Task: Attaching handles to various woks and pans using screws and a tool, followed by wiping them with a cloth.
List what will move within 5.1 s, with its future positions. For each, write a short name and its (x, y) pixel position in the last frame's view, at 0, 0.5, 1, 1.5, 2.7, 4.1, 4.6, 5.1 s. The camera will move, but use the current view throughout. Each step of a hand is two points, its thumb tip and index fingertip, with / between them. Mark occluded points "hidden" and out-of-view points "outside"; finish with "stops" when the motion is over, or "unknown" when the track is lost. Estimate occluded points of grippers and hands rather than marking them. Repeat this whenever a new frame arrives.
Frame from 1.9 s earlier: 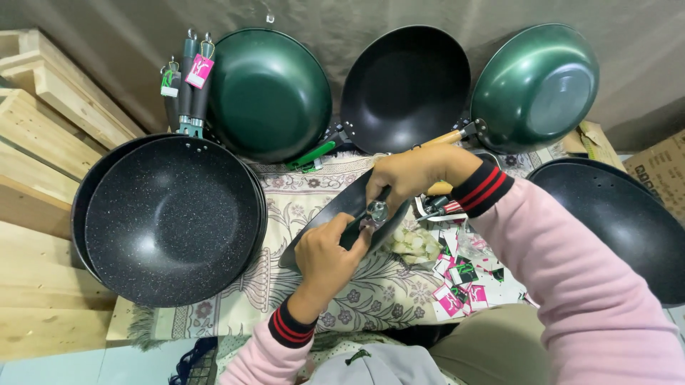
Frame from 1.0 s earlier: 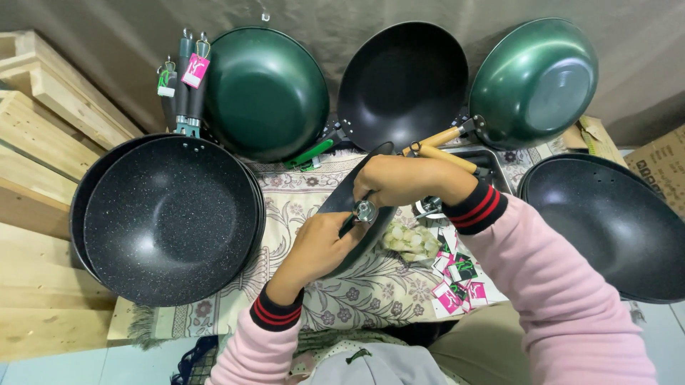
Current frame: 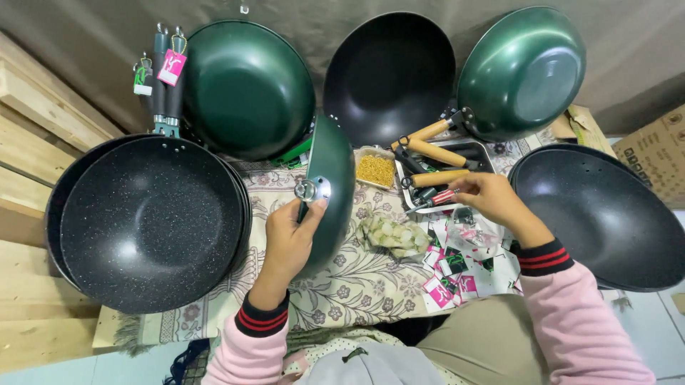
black handle with shiny metal end: (304, 197) (298, 196) (301, 197) (303, 200) (326, 206) (330, 212) stops
small metal screw: hidden hidden hidden hidden (370, 206) (344, 214) stops
left hand: (320, 198)/(310, 231) (316, 195)/(308, 231) (319, 196)/(310, 233) (319, 199)/(312, 235) (336, 207)/(324, 243) (340, 210)/(331, 245) stops
right hand: (457, 201)/(454, 190) (467, 230)/(460, 221) (462, 231)/(456, 226) (457, 229)/(454, 225) (372, 206)/(372, 202) (351, 205)/(342, 203) (346, 207)/(344, 206) (352, 208)/(345, 201)

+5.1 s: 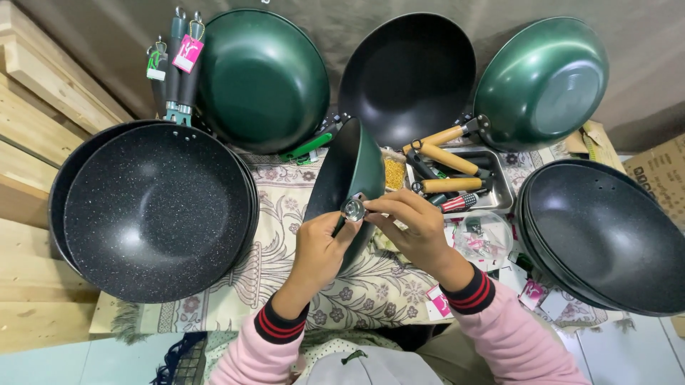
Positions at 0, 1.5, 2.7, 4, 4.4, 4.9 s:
left hand: (362, 211)/(345, 249) (359, 207)/(342, 244) (359, 212)/(346, 248) (348, 213)/(355, 239) (351, 214)/(356, 236) (352, 215)/(359, 233)

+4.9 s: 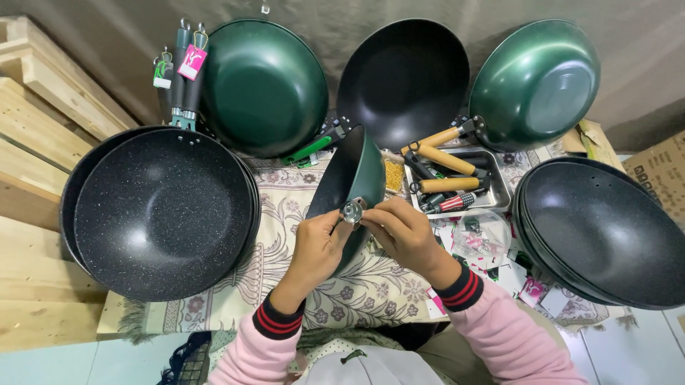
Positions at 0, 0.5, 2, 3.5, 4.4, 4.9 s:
green wok with black speckled interior: (347, 192) (346, 191) (338, 203) (343, 222) stops
black handle with shiny metal end: (350, 214) (350, 212) (374, 208) (420, 234) hidden hidden
small metal screw: (362, 218) (362, 215) (388, 208) hidden hidden hidden
left hand: (351, 213)/(358, 232) (352, 213)/(358, 234) (377, 221)/(382, 207) (434, 234)/(427, 222) (472, 235)/(468, 236) (471, 217)/(475, 210)
right hand: (364, 213)/(360, 211) (362, 215)/(363, 210) (389, 229)/(386, 203) (462, 201)/(463, 187) (482, 227)/(482, 233) (474, 220)/(485, 224)

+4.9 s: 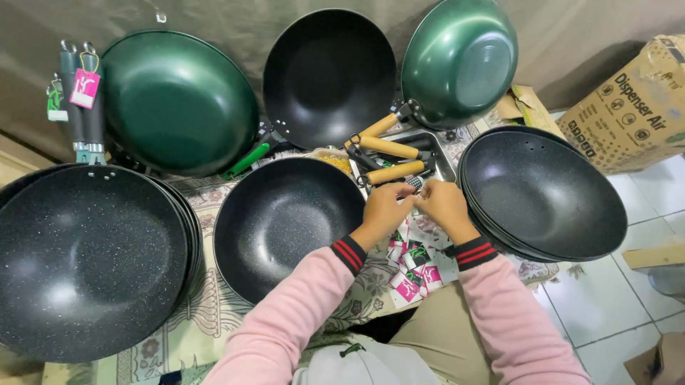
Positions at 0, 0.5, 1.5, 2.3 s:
small metal screw: (415, 197) (357, 199) (361, 233) (358, 233)
left hand: (410, 199)/(413, 191) (351, 197)/(361, 204) (359, 239)/(354, 241) (351, 254)/(356, 234)
right hand: (417, 200)/(428, 202) (359, 203)/(361, 196) (364, 229)/(371, 226) (363, 221)/(370, 222)

